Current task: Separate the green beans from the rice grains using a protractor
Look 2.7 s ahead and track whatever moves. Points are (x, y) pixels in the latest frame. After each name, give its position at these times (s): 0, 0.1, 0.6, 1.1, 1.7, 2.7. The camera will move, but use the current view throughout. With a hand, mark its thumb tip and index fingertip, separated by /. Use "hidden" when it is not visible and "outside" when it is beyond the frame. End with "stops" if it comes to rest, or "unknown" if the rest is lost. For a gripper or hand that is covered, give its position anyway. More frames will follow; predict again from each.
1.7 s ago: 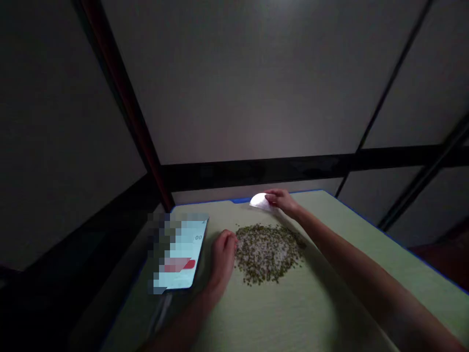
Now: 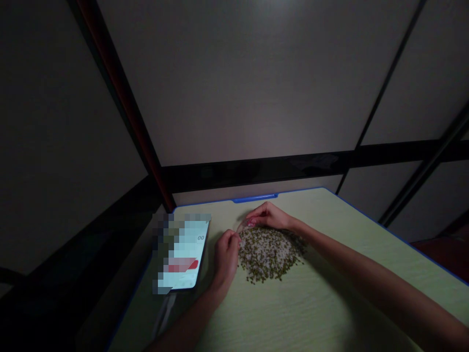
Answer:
clear pink plastic protractor: (245, 224) (247, 226) (254, 232) (251, 214) (251, 222) (290, 249)
right hand: (249, 223)/(243, 222) (251, 226)/(245, 225) (264, 232)/(255, 234) (262, 214)/(255, 214) (258, 223)/(252, 224) (307, 255)/(292, 253)

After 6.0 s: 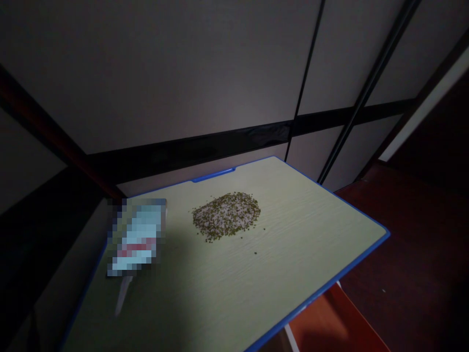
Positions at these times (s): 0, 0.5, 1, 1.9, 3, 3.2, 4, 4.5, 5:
clear pink plastic protractor: hidden hidden outside (246, 212) (249, 226) (245, 228) (266, 208) (273, 214) (279, 216)

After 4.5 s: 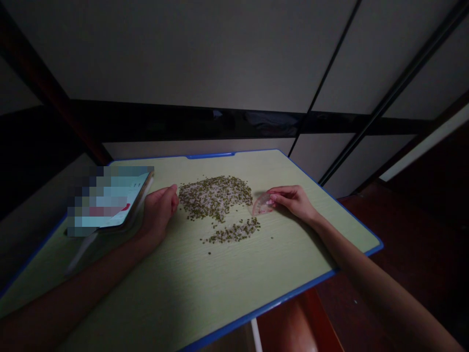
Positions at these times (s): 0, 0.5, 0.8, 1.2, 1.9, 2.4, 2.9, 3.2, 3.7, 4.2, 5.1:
clear pink plastic protractor: (263, 204) (270, 208) (270, 209) (269, 211) (267, 214) (266, 213) (268, 221) (270, 217) (270, 209) stops
right hand: (269, 197)/(266, 194) (273, 199)/(270, 197) (274, 200)/(270, 198) (273, 204)/(269, 200) (273, 206)/(270, 202) (272, 207)/(268, 204) (272, 212)/(267, 209) (275, 209)/(271, 205) (274, 204)/(271, 202) stops

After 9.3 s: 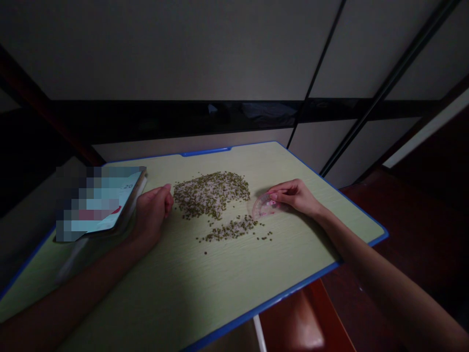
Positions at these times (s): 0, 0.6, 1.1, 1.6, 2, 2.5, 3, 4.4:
clear pink plastic protractor: (265, 206) (265, 210) (267, 213) (268, 217) (267, 216) (266, 210) (266, 204) (264, 212)
right hand: (268, 198)/(264, 197) (269, 202)/(265, 199) (271, 203)/(267, 200) (270, 208)/(266, 205) (270, 207)/(266, 205) (270, 202)/(267, 202) (270, 197)/(267, 196) (268, 205)/(263, 203)

